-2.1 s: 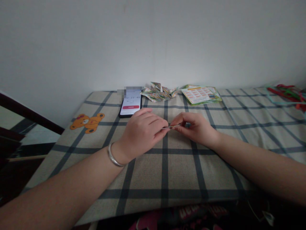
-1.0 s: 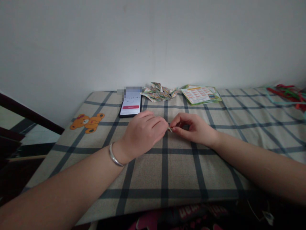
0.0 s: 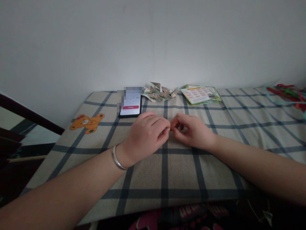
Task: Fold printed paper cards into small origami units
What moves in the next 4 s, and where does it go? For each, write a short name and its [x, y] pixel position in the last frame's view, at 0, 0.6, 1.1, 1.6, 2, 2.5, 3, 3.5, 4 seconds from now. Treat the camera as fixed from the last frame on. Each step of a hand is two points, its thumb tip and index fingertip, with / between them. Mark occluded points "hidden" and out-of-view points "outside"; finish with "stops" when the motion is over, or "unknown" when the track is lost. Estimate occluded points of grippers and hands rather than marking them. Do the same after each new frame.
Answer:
small folded printed paper card: [170, 128] [169, 125] [165, 124] [166, 124] [167, 124] [167, 124] [168, 122] stops
left hand: [167, 128]/[167, 131] [165, 125]/[166, 126] [160, 117]/[163, 115] [158, 118]/[163, 115] [160, 121]/[162, 120] [160, 122]/[161, 119] [166, 131]/[165, 120] stops
right hand: [174, 132]/[173, 131] [175, 127]/[176, 127] [177, 113]/[181, 115] [173, 123]/[174, 117] [171, 125]/[171, 120] [171, 128]/[168, 122] [170, 128]/[169, 122] [171, 128]/[169, 121] [174, 123]/[170, 118]

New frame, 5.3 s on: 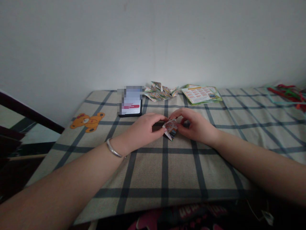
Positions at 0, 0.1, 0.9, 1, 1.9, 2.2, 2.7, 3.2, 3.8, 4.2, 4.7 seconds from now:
small folded printed paper card: [171, 127] [170, 128] [168, 133] [168, 132] [169, 128] stops
left hand: [166, 129]/[168, 122] [165, 130]/[169, 124] [165, 134]/[170, 128] [164, 134]/[170, 129] [164, 126]/[166, 123] [163, 125]/[165, 125] [161, 125]/[162, 127] [163, 126]/[164, 124] [159, 124]/[164, 123] [161, 125]/[167, 124] [160, 128]/[165, 128]
right hand: [176, 126]/[170, 122] [178, 128]/[171, 125] [178, 134]/[169, 133] [178, 135]/[169, 133] [178, 126]/[174, 122] [176, 126]/[172, 123] [175, 126]/[173, 125] [175, 126]/[174, 126] [174, 128]/[172, 128] [176, 129]/[173, 130] [176, 133]/[169, 133]

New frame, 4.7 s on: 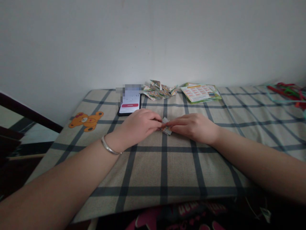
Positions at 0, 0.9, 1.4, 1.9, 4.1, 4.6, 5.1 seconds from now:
right hand: [176, 132]/[168, 131] [175, 134]/[170, 133] [176, 130]/[173, 130] [170, 131]/[169, 130] [176, 127]/[176, 127] [173, 130]/[171, 127] [173, 130]/[172, 130]

